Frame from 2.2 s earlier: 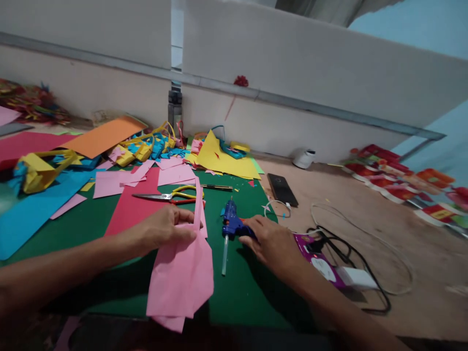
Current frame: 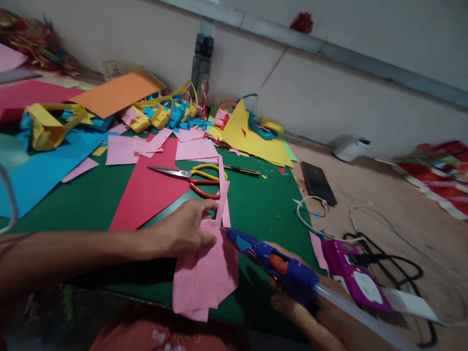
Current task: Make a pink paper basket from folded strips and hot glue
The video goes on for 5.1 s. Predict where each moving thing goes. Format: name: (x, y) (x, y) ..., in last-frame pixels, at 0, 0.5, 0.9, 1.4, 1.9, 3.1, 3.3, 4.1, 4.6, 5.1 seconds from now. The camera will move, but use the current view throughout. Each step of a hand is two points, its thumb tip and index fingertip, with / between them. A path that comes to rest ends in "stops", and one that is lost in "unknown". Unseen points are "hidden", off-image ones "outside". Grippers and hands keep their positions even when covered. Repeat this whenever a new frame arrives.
pink folded paper basket: (206, 270) (206, 270) (207, 277) (206, 289) (211, 288) (213, 284) (212, 284) (215, 293) (211, 300) (209, 304)
blue hot glue gun: (279, 267) (282, 272) (274, 203) (268, 211) (269, 202) stops
left hand: (212, 240)/(234, 221) (211, 236)/(233, 216) (213, 245)/(227, 229) (215, 256)/(232, 245) (215, 253)/(228, 242) (223, 251)/(218, 254) (225, 256)/(218, 253) (238, 272)/(217, 245) (238, 279)/(218, 245) (239, 280)/(222, 254)
right hand: (273, 288)/(256, 244) (279, 288)/(266, 244) (288, 213)/(277, 191) (261, 208)/(254, 206) (234, 201)/(228, 216) (241, 236)/(231, 230) (239, 234)/(232, 231) (241, 243)/(237, 242) (240, 249)/(239, 247) (241, 258)/(238, 250)

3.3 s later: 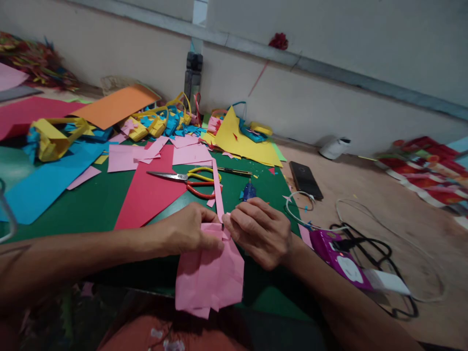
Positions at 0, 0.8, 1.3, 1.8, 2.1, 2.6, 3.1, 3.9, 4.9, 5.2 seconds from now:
pink folded paper basket: (210, 270) (212, 277) (209, 282) (207, 285) (205, 286) (214, 261) (226, 258) (236, 265) (232, 265) (231, 262)
left hand: (220, 245)/(214, 243) (231, 257)/(213, 237) (231, 262)/(213, 236) (232, 263)/(218, 244) (230, 256)/(221, 247) (231, 231)/(217, 229) (234, 226)/(223, 226) (226, 257)/(217, 239) (238, 238)/(220, 236) (237, 237)/(221, 237)
right hand: (231, 225)/(226, 223) (234, 233)/(231, 233) (233, 238)/(232, 237) (234, 246)/(231, 239) (231, 244)/(231, 240) (250, 216)/(236, 209) (233, 221)/(231, 231) (243, 234)/(246, 251) (241, 216)/(245, 235) (239, 218)/(251, 238)

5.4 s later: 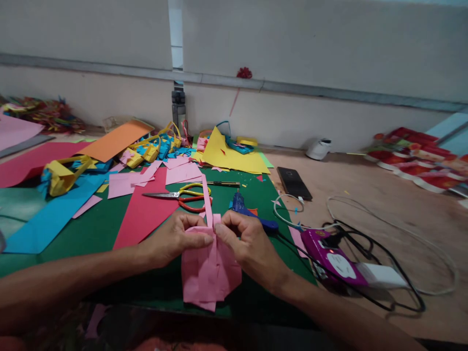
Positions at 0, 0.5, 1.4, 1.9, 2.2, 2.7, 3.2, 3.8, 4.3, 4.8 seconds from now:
pink folded paper basket: (211, 264) (205, 244) (193, 209) (205, 223) (204, 249) (205, 253) (201, 218) (211, 194) (208, 206) (199, 206)
left hand: (214, 241)/(205, 245) (210, 231)/(203, 232) (190, 246)/(189, 249) (196, 233)/(191, 244) (209, 230)/(208, 223) (212, 231)/(205, 236) (193, 185)/(194, 189) (192, 184)/(184, 184) (196, 219)/(200, 221) (190, 229)/(194, 234)
right hand: (216, 223)/(229, 239) (219, 214)/(223, 234) (221, 237)/(213, 234) (212, 245)/(211, 227) (215, 228)/(215, 237) (214, 228)/(216, 240) (242, 198)/(233, 196) (227, 209)/(232, 223) (231, 220)/(226, 219) (228, 232)/(219, 226)

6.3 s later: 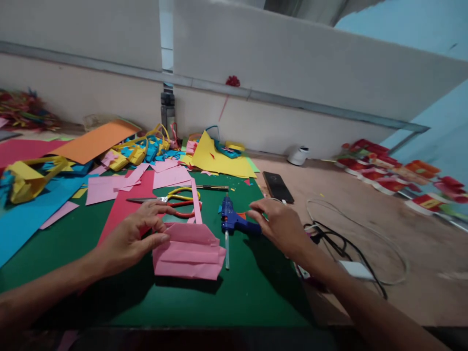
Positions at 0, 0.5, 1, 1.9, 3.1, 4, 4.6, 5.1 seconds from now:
pink folded paper basket: (189, 252) (198, 260) (199, 260) (195, 272) (193, 285) (192, 284) (194, 286) (201, 288)
blue hot glue gun: (233, 218) (239, 202) stops
left hand: (170, 233)/(163, 240) (180, 238)/(175, 245) (184, 240)/(182, 243) (179, 244)/(177, 251) (182, 253)/(180, 260) (178, 311)/(188, 281) (191, 329)/(191, 273) (203, 345)/(196, 272)
right hand: (246, 214)/(246, 213) (257, 204)/(248, 207) (214, 243)/(207, 225) (216, 244)/(211, 250) (210, 262)/(206, 267) (212, 273)/(199, 272) (210, 267)/(196, 266) (223, 265)/(221, 275)

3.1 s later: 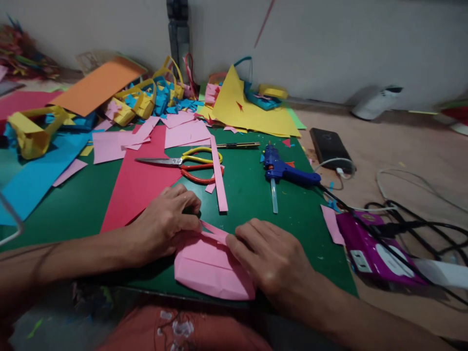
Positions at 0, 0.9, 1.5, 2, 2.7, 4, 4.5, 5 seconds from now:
pink folded paper basket: (214, 263) (213, 262) (215, 264) (223, 268) (225, 267) (223, 265) (226, 266) (233, 272)
left hand: (201, 227)/(199, 233) (196, 291)/(208, 259) (211, 308)/(212, 248) (225, 331)/(217, 248) (225, 334)/(228, 242) (231, 343)/(231, 243) (234, 335)/(230, 245) (226, 239)/(225, 245)
right hand: (237, 242)/(230, 244) (238, 253)/(221, 248) (236, 248)/(218, 243) (254, 248)/(249, 256) (252, 246)/(242, 252) (259, 259)/(242, 246) (255, 247)/(239, 241) (248, 241)/(252, 252)

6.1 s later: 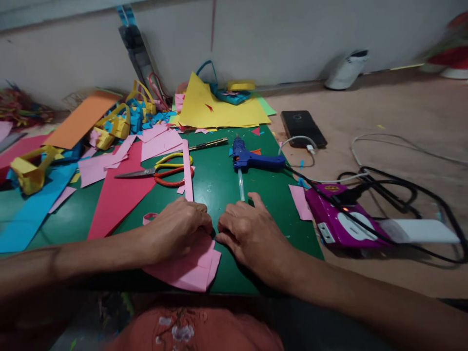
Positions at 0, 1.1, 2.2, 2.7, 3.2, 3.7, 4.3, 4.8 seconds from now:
pink folded paper basket: (190, 263) (195, 261) (202, 258) (201, 258) stops
left hand: (200, 229)/(207, 237) (215, 230)/(207, 241) (200, 246)/(208, 242) (208, 225)/(202, 237) (215, 226)/(210, 236) (215, 227)/(209, 236) (215, 230)/(212, 237) (216, 225)/(211, 238)
right hand: (217, 236)/(223, 236) (218, 235)/(220, 236) (226, 230)/(224, 239) (219, 231)/(227, 239) (222, 232)/(227, 239) (223, 229)/(225, 237) (222, 231)/(225, 237) (224, 226)/(224, 236)

